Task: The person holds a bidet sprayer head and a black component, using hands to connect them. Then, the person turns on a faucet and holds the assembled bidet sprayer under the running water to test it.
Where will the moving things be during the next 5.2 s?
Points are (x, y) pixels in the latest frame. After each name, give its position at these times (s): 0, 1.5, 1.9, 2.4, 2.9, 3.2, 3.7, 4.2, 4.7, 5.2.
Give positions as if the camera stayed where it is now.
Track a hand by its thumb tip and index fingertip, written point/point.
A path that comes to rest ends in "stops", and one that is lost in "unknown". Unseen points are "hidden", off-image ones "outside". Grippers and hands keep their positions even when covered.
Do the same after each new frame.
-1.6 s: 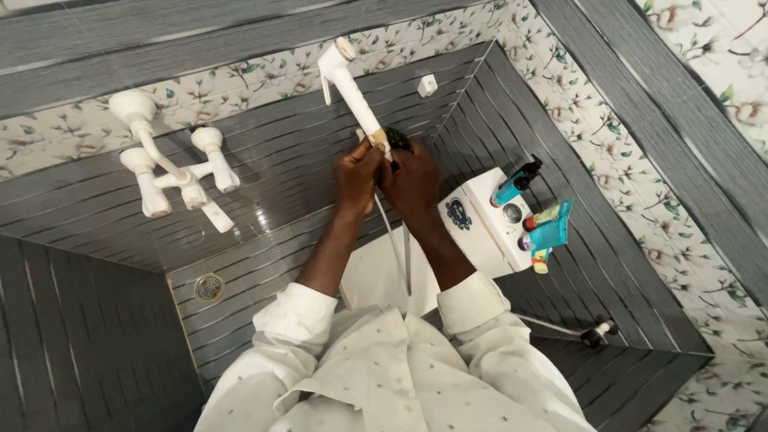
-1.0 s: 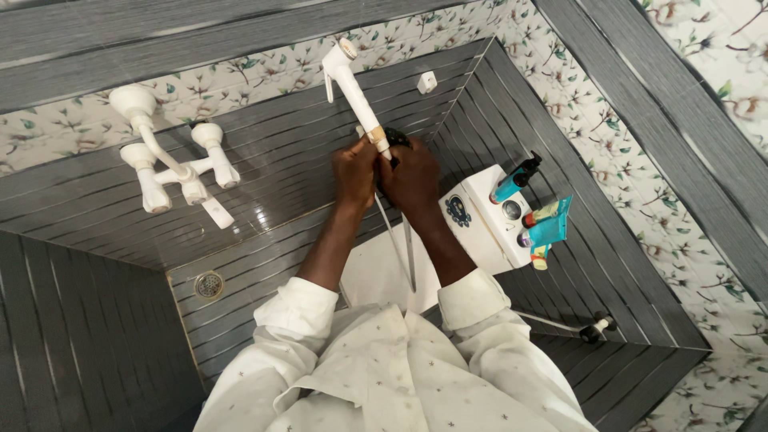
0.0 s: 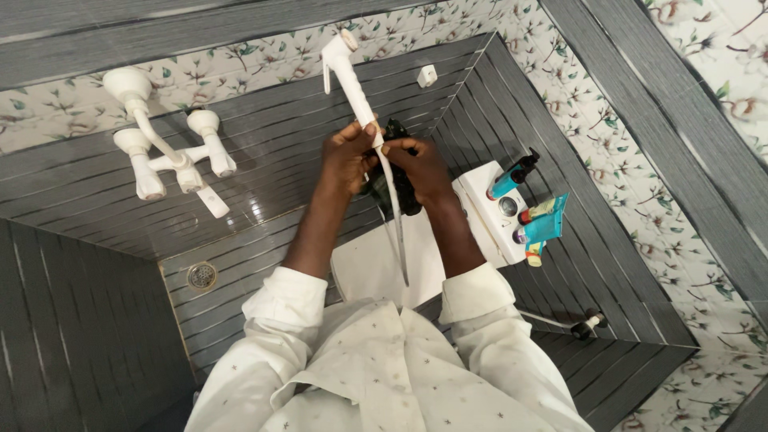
white bidet sprayer with hose: (353, 89) (343, 92) (341, 99) (343, 98) (351, 96) (352, 94) (350, 98) (346, 103) stops
crumpled black plastic piece: (394, 180) (394, 175) (389, 167) (386, 160) (396, 181) (393, 178) (392, 176) (396, 188) (395, 183) (390, 177)
left hand: (372, 126)/(376, 121) (371, 118)/(370, 122) (370, 121)/(368, 123) (367, 123)/(367, 125) (366, 125)/(378, 118) (365, 129)/(380, 117) (374, 130)/(379, 120) (370, 141)/(374, 127) (375, 137)/(370, 128) (366, 135)/(367, 125)

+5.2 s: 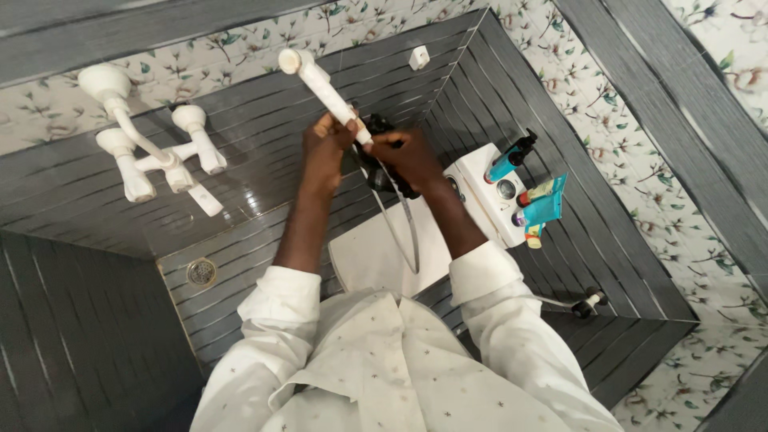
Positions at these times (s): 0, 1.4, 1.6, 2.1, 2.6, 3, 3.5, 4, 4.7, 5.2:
white bidet sprayer with hose: (326, 94) (316, 111) (313, 113) (315, 116) (307, 118) (296, 117) (293, 115) (302, 107) (302, 96) (308, 93)
crumpled black plastic piece: (383, 166) (381, 163) (380, 172) (382, 187) (378, 182) (372, 183) (369, 186) (370, 180) (366, 179) (360, 180)
left hand: (355, 124)/(355, 112) (358, 140)/(352, 124) (353, 146)/(346, 121) (345, 150)/(343, 123) (350, 152)/(345, 132) (332, 153)/(331, 128) (323, 150)/(326, 125) (332, 142)/(336, 121) (329, 135)/(334, 113) (329, 132)/(338, 112)
right hand: (369, 150)/(371, 148) (369, 161)/(372, 144) (373, 160)/(372, 153) (368, 167)/(363, 166) (367, 160)/(368, 162) (359, 154)/(361, 158) (351, 161)/(353, 161) (355, 150)/(350, 148) (350, 139)/(347, 143) (348, 138)/(346, 138)

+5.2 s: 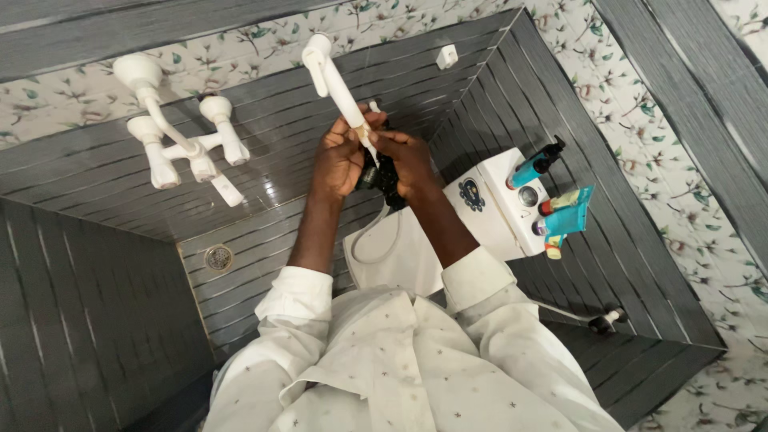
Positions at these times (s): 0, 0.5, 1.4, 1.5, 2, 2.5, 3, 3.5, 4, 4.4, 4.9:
white bidet sprayer with hose: (337, 88) (341, 88) (350, 80) (347, 78) (349, 80) (350, 84) (350, 86) (338, 116) (353, 129) stops
crumpled black plastic piece: (382, 178) (383, 168) (380, 166) (379, 169) (380, 185) (379, 194) (380, 181) (403, 147) (413, 141) stops
left hand: (356, 128)/(366, 108) (358, 127)/(364, 106) (364, 130)/(356, 111) (361, 125)/(356, 105) (356, 122)/(357, 109) (359, 124)/(359, 116) (364, 127)/(362, 112) (346, 132)/(340, 104) (361, 136)/(367, 128) (362, 136)/(362, 126) (361, 134)/(360, 125)
right hand: (373, 135)/(371, 135) (372, 136)/(368, 124) (361, 165)/(365, 148) (359, 163)/(364, 155) (363, 162)/(362, 150) (369, 163)/(365, 162) (376, 159)/(373, 151) (394, 149)/(392, 142) (407, 140)/(405, 130) stops

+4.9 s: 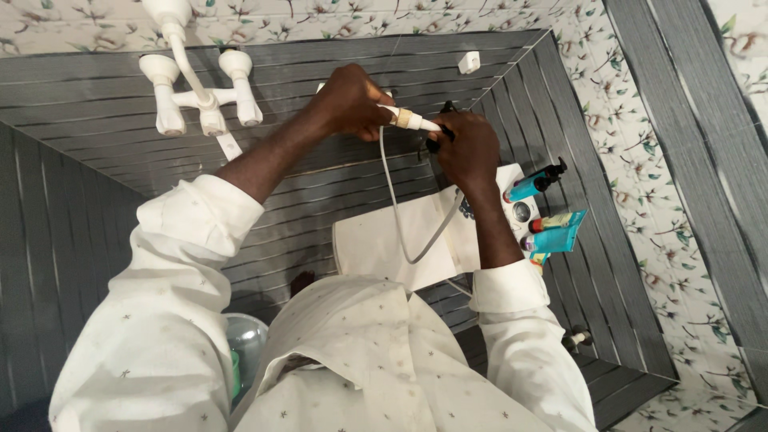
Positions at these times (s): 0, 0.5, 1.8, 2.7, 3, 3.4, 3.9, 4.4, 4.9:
crumpled black plastic piece: (440, 134) (439, 137) (429, 163) (428, 168) (430, 172) (430, 173) (431, 178) (429, 179) (415, 160)
right hand: (430, 132)/(434, 122) (429, 134)/(431, 127) (425, 137)/(428, 129) (425, 140)/(427, 133) (424, 140)/(424, 139) (424, 137)/(422, 139) (423, 140)/(419, 145) (413, 147)/(418, 145) (405, 136)/(413, 134)

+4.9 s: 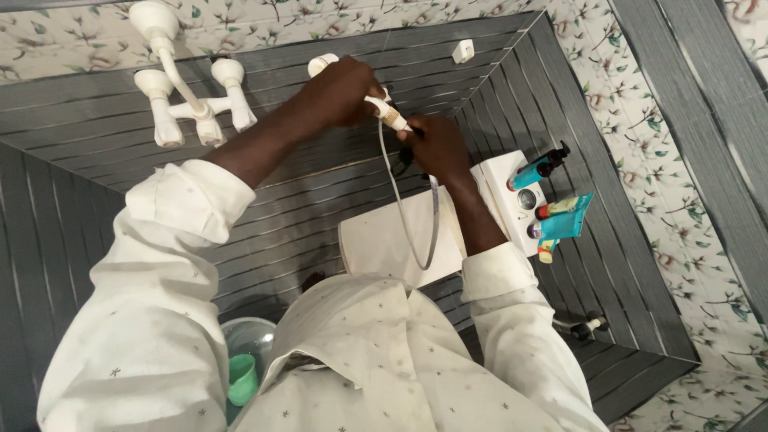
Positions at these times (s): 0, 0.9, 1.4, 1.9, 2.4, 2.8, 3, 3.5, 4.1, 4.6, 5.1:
white bidet sprayer with hose: (376, 103) (372, 101) (372, 100) (372, 103) (373, 106) (375, 105) (372, 107) (375, 116) (375, 120) (403, 68) (423, 115)
crumpled black plastic piece: (407, 156) (409, 165) (411, 170) (411, 173) (412, 179) (413, 177) (413, 177) (414, 182) (413, 181) (397, 177) (438, 151)
left hand: (371, 114)/(384, 100) (373, 114)/(385, 93) (374, 111)/(379, 98) (374, 120)/(376, 103) (375, 121)/(381, 104) (378, 120)/(380, 105) (375, 122)/(381, 103) (372, 127)/(369, 129) (369, 130)/(376, 125) (396, 113)/(397, 90) (391, 144)/(395, 117)
right hand: (396, 133)/(403, 130) (400, 134)/(399, 137) (399, 134)/(397, 139) (400, 137)/(397, 146) (405, 138)/(401, 149) (405, 140)/(400, 145) (404, 138)/(399, 148) (402, 137)/(400, 151) (399, 138)/(399, 156) (391, 128)/(383, 134) (444, 104)/(443, 98)

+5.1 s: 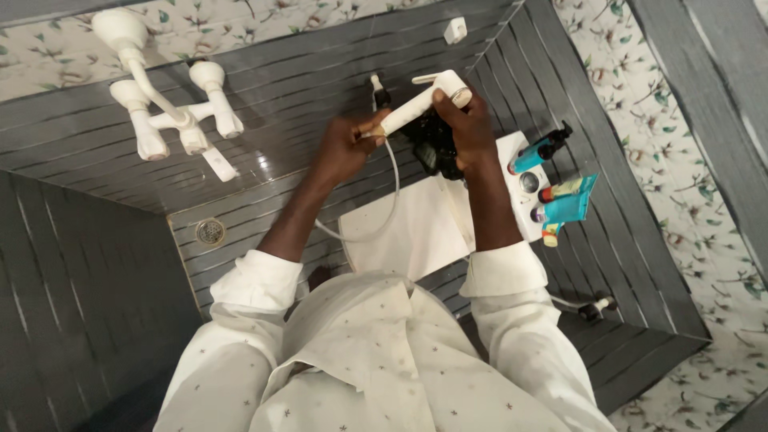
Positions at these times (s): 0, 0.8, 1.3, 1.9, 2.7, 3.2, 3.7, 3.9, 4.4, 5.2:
white bidet sprayer with hose: (415, 107) (417, 112) (414, 119) (420, 122) (419, 117) (423, 112) (425, 122) (424, 124) (427, 125) (418, 112)
crumpled black plastic piece: (433, 144) (427, 145) (421, 148) (426, 150) (422, 143) (427, 152) (420, 152) stops
left hand: (384, 139)/(387, 110) (384, 134)/(382, 111) (383, 141)/(384, 114) (383, 134)/(388, 125) (386, 135)/(393, 129) (392, 144)/(391, 128) (389, 143)/(390, 131) stops
right hand: (437, 94)/(436, 87) (440, 102)/(439, 102) (432, 110)/(434, 114) (440, 105)/(436, 103) (436, 102)/(435, 96) (440, 104)/(429, 96) (431, 122)/(429, 109) (424, 128)/(425, 113) (424, 134)/(425, 118) (420, 110)/(416, 101)

